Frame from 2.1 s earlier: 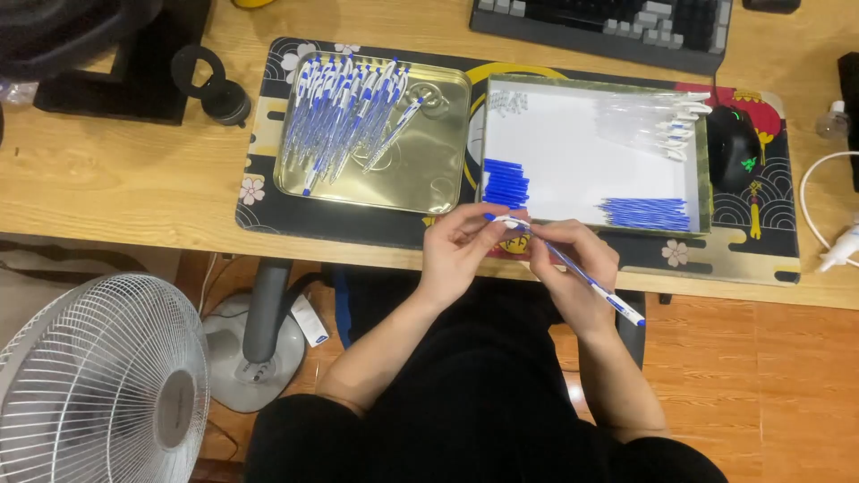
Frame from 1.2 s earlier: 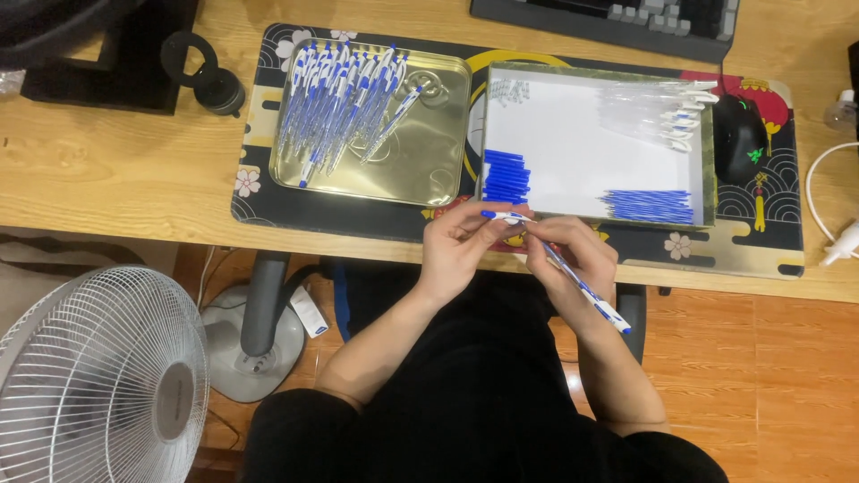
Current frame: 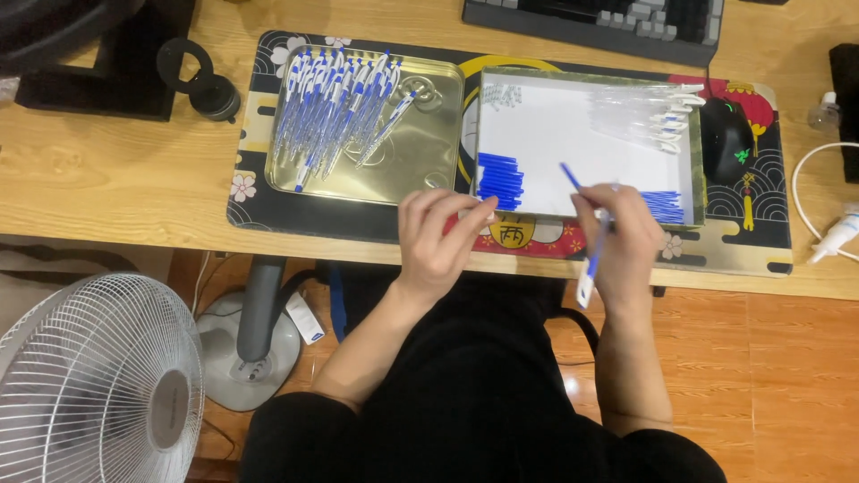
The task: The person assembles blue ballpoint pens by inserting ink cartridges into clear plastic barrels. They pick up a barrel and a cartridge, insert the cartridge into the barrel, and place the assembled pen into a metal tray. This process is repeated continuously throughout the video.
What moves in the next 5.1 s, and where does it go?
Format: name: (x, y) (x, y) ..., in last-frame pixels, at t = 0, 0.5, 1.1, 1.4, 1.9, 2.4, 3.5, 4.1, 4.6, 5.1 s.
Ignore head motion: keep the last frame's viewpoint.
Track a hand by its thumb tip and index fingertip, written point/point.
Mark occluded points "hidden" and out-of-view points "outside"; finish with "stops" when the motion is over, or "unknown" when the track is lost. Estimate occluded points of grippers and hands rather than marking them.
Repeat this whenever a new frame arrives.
blue and white ballpoint pen: (595, 252) (581, 210) (568, 217) (559, 240) (593, 236) (781, 189) (642, 164) (629, 200) (558, 94) (585, 144)
clear pen barrel with white clip: (470, 208) (462, 210) (470, 192) (540, 187) (562, 169) (786, 108) (664, 115) hidden hidden hidden
blue pen plunger: (572, 178) (526, 187) (526, 187) hidden hidden hidden hidden hidden hidden hidden
thin blue ink cartridge: hidden hidden hidden hidden (529, 205) (546, 195) (538, 182) (542, 183) (451, 144) (488, 142)
left hand: (493, 212)/(494, 200) (481, 207)/(481, 195) (434, 188)/(422, 174) (479, 196)/(477, 192) (515, 221)/(521, 216) (517, 226)/(524, 219) (507, 212)/(515, 210) (504, 213)/(510, 208) (436, 175)/(443, 168) (462, 181)/(469, 177)
right hand: (575, 190)/(580, 192) (547, 175)/(548, 173) (532, 175)/(526, 177) (522, 191)/(523, 183) (553, 180)/(556, 175) (746, 104)/(746, 110) (644, 149)/(649, 132) (562, 154)/(557, 158) (528, 88)/(537, 102) (526, 107)/(513, 108)

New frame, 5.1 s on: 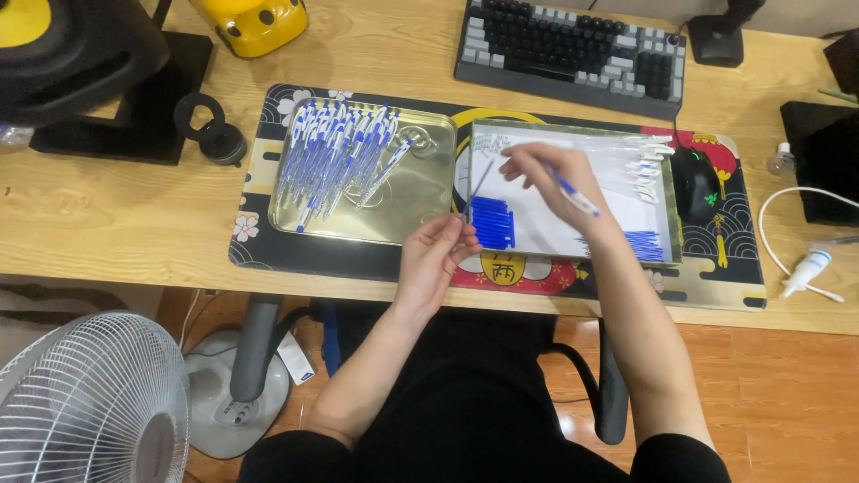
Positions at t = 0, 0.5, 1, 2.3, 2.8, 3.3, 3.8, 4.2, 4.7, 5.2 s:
blue and white ballpoint pen: (568, 188) (615, 268) (647, 253) (594, 294) (591, 303) (569, 304) (582, 312) (553, 324) (564, 318) (560, 236)
clear pen barrel with white clip: (385, 172) (385, 172) (385, 172) (520, 264) (514, 241) (520, 249) (518, 251) (491, 245) (491, 261) (448, 243)
blue pen plunger: hidden hidden hidden hidden (469, 224) (485, 239) (488, 251) (522, 281) (531, 280) (537, 225)
thin blue ink cartridge: (479, 185) (568, 211) (613, 223) hidden hidden hidden hidden hidden hidden hidden
left hand: (455, 221)/(462, 216) (547, 239)/(552, 231) (395, 156)/(396, 153) (503, 261)/(523, 245) (492, 238)/(486, 214) (497, 250)/(496, 229) (509, 258)/(504, 240) (519, 270)/(523, 265) (519, 264)/(521, 264) (473, 243)/(474, 231)
right hand: (514, 154)/(502, 155) (563, 221)/(560, 219) (635, 228)/(634, 226) (535, 260)/(524, 256) (543, 260)/(548, 243) (523, 257)/(527, 254) (535, 262)/(537, 260) (518, 279)/(527, 275) (518, 282)/(527, 270) (536, 214)/(536, 204)

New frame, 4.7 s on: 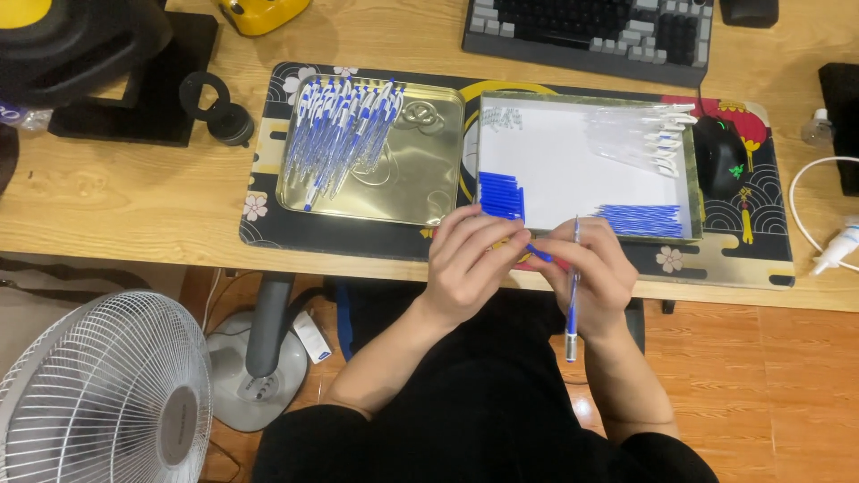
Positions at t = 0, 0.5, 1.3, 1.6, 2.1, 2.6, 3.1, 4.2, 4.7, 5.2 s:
blue and white ballpoint pen: (573, 293) (574, 211) (564, 226) (577, 224) (738, 189) (656, 167) (652, 174) (637, 239) (659, 208) (670, 227)
clear pen barrel with white clip: (499, 236) (456, 219) (531, 181) (543, 170) (698, 94) (653, 125) (650, 123) hidden hidden hidden
blue pen plunger: (540, 254) (549, 200) hidden hidden hidden hidden hidden hidden hidden hidden
thin blue ink cartridge: hidden hidden hidden (520, 208) (558, 209) (555, 213) (558, 205) (585, 203) (623, 189) (632, 202)
left hand: (527, 237)/(529, 237) (480, 216)/(480, 203) (469, 196)/(468, 192) (509, 222)/(516, 216) (533, 243)/(540, 236) (533, 244)/(544, 236) (533, 243)/(541, 237) (570, 201)/(578, 196) (528, 135)/(521, 134) (549, 124)/(544, 120)
right hand: (526, 255)/(536, 244) (548, 188)/(549, 177) (524, 185)/(521, 177) (534, 181)/(535, 174) (681, 99)/(674, 91) (650, 136)/(655, 132) (650, 149)/(655, 139) (610, 212)/(613, 210) (655, 195)/(646, 189) (663, 197)/(653, 199)

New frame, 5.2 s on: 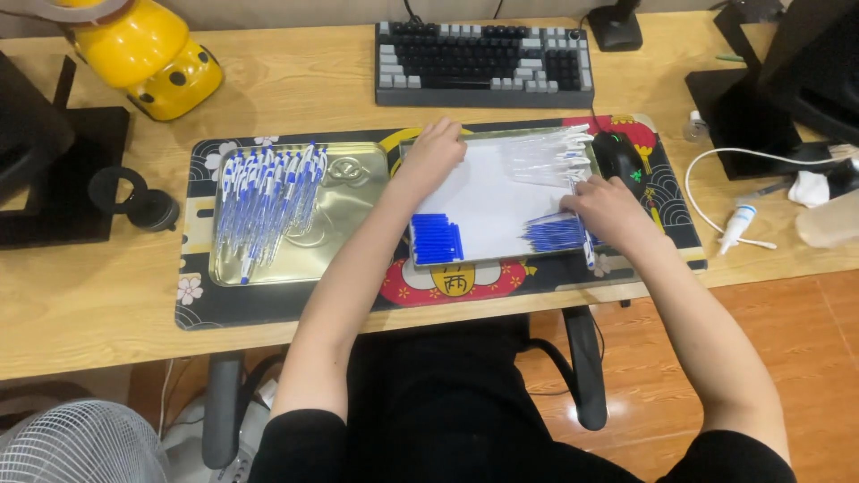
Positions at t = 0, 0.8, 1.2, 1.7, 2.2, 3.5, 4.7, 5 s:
blue and white ballpoint pen: (587, 235) (569, 230) (546, 252) (547, 295) (525, 306) (510, 311) (514, 260) (484, 244)
clear pen barrel with white clip: hidden hidden (326, 183) (454, 282) (435, 284) (449, 277) (384, 270) (373, 273)
blue pen plunger: hidden hidden hidden (471, 267) (423, 250) (416, 266) (474, 248) (454, 245)
left hand: (463, 159)/(457, 156) (325, 175)/(306, 176) (322, 183)/(321, 184) (456, 291)/(460, 274) (430, 268)/(438, 247) (437, 274)/(428, 254) (401, 268)/(394, 256) (394, 266)/(381, 255)
right hand: (574, 209)/(567, 211) (545, 218)/(532, 207) (513, 233)/(503, 224) (507, 267)/(473, 267) (479, 271)/(481, 264) (458, 274)/(450, 274) (472, 232)/(475, 221) (455, 234)/(455, 224)

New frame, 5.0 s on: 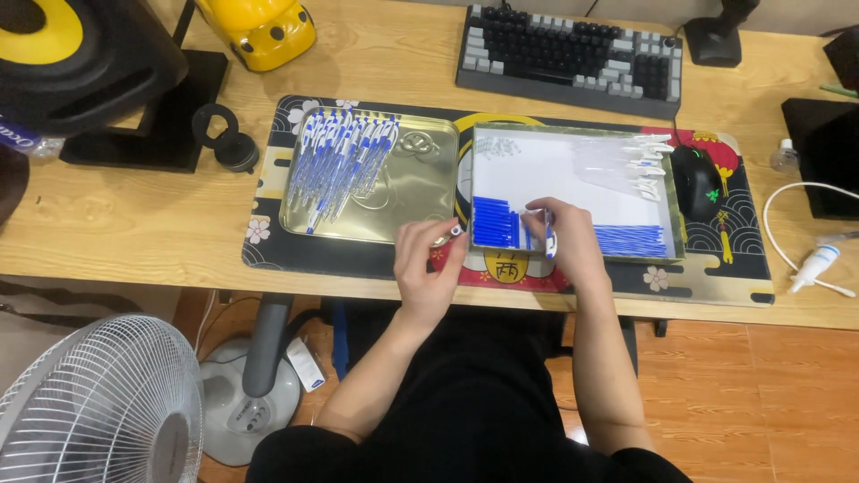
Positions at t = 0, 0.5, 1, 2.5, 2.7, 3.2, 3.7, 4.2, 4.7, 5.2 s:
blue and white ballpoint pen: (549, 233) (562, 261) (586, 261) (596, 240) (600, 185) (523, 157) (630, 217) (645, 248) (645, 255) (631, 244)
clear pen barrel with white clip: (444, 237) (526, 217) (546, 212) hidden hidden hidden hidden hidden hidden hidden
thin blue ink cartridge: hidden hidden (530, 245) (536, 224) (525, 212) (492, 199) (577, 176) (612, 221) (610, 226) hidden
left hand: (464, 235)/(457, 221) (480, 232)/(481, 224) (528, 262)/(529, 256) (518, 260)/(517, 253) (509, 254)/(512, 252) (488, 239)/(493, 241) (494, 242)/(501, 234) (382, 175)/(383, 168) (385, 188)/(376, 175) (365, 202)/(371, 180)
right hand: (522, 218)/(522, 209) (522, 219)/(519, 209) (535, 213)/(534, 210) (546, 205)/(538, 206) (547, 149)/(547, 173) (488, 142)/(492, 153) (570, 183)/(564, 178) (630, 221)/(622, 219) (630, 226)/(619, 222) (607, 223)/(604, 216)

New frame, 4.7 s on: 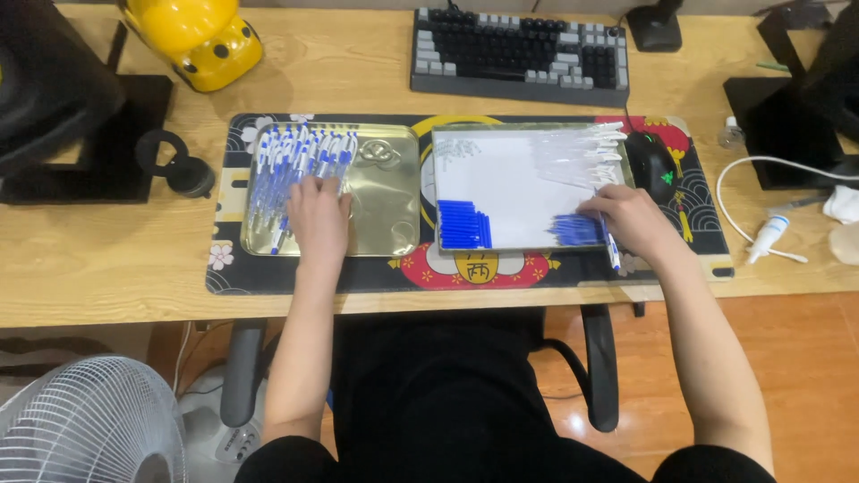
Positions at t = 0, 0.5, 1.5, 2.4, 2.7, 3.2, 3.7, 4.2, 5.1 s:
blue and white ballpoint pen: (609, 241) (593, 233) (535, 295) (558, 289) (545, 289) (531, 286) (505, 315) (554, 337) (507, 231)
clear pen barrel with white clip: hidden (350, 194) (486, 264) (468, 245) (465, 247) (462, 247) (450, 254) (447, 249) (391, 236)
blue pen plunger: hidden (368, 167) (500, 254) (429, 232) (422, 238) (425, 242) (460, 272) (500, 281) (485, 230)
left hand: (349, 200)/(338, 187) (330, 216)/(334, 193) (490, 274)/(501, 257) (443, 239)/(439, 216) (437, 243)/(441, 222) (440, 245)/(443, 225) (466, 264)/(461, 258) (477, 262)/(480, 255) (398, 233)/(388, 222)
right hand: (593, 214)/(582, 211) (568, 215)/(565, 208) (485, 263)/(480, 245) (490, 258)/(489, 254) (471, 257)/(470, 252) (468, 254)/(466, 249) (468, 272)/(468, 261) (519, 302)/(515, 292) (487, 225)/(481, 210)

